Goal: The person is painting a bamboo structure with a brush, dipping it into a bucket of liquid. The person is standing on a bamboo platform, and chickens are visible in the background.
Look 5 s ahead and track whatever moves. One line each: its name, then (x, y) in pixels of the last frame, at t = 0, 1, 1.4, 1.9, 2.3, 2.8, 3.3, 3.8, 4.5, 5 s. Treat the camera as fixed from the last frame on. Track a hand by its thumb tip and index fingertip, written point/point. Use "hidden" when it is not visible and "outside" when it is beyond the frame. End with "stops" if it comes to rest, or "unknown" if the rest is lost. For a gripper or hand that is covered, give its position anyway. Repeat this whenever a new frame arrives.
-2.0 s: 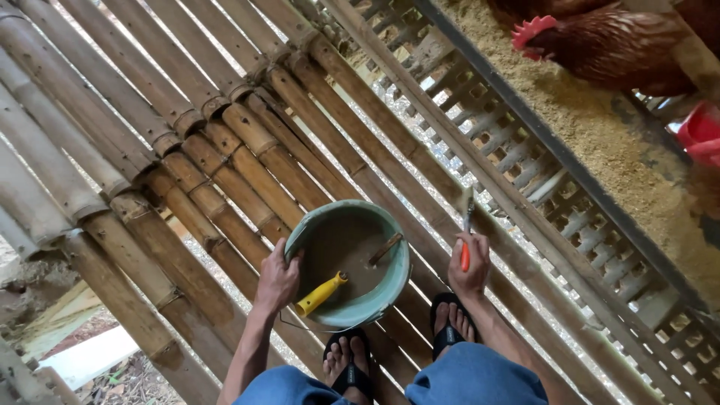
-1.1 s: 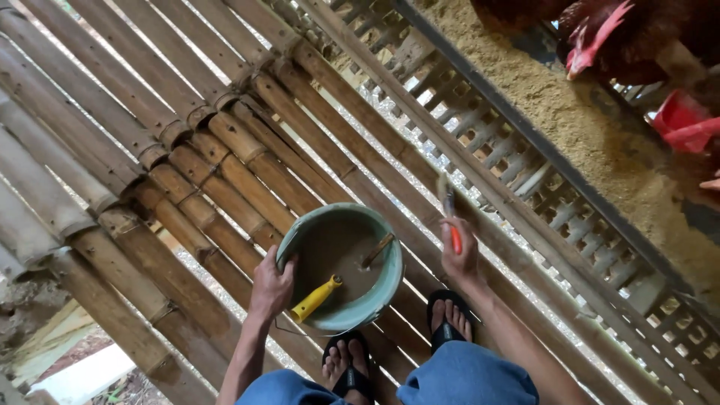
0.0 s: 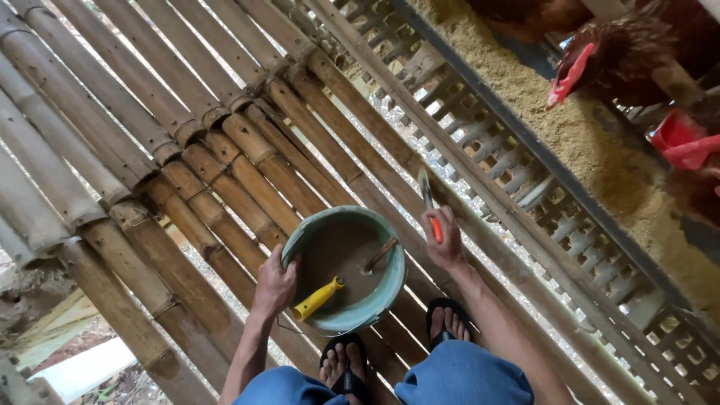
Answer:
paintbrush with orange handle: (430, 207) (461, 215) (429, 202) (423, 209) (423, 207) (415, 198) (363, 243) (395, 248) (388, 184) (451, 239)
right hand: (423, 217)/(423, 220) (449, 222)/(448, 221) (419, 217)/(419, 217) (418, 222)/(416, 223) (420, 223)/(418, 222) (422, 215)/(411, 204) (357, 244)/(358, 248) (404, 266)/(401, 267) (391, 195)/(385, 189) (449, 234)/(450, 240)

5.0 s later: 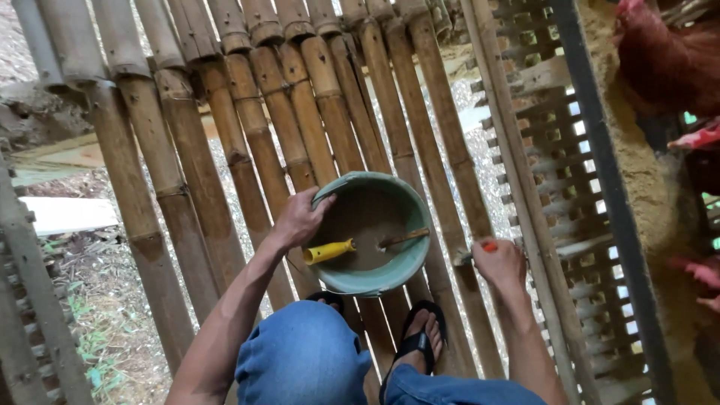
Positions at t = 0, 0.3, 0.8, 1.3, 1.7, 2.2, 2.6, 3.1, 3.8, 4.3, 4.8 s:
paintbrush with orange handle: (475, 253) (456, 176) (455, 232) (441, 200) (453, 216) (441, 192) (453, 231) (456, 232) (451, 190) (445, 202) (428, 210)
green plastic bucket: (368, 234) (369, 236) (370, 234) (368, 234) (368, 234) (367, 233) (370, 233) (369, 235) (370, 232) (369, 232) (354, 244)
left hand: (339, 200)/(327, 211) (341, 201)/(329, 211) (341, 200)/(328, 210) (339, 202)/(328, 211) (339, 201)/(329, 211) (339, 200)/(328, 211) (339, 200)/(329, 212) (340, 202)/(329, 215) (342, 200)/(330, 213) (342, 199)/(330, 212) (319, 215)/(313, 236)
right hand: (476, 248)/(472, 253) (450, 176)/(450, 183) (455, 235)/(449, 236) (436, 202)/(427, 200) (445, 220)/(449, 232) (440, 198)/(433, 193) (448, 232)/(453, 245) (456, 233)/(447, 231) (456, 189)/(450, 189) (440, 217)/(436, 211) (424, 227)/(418, 222)

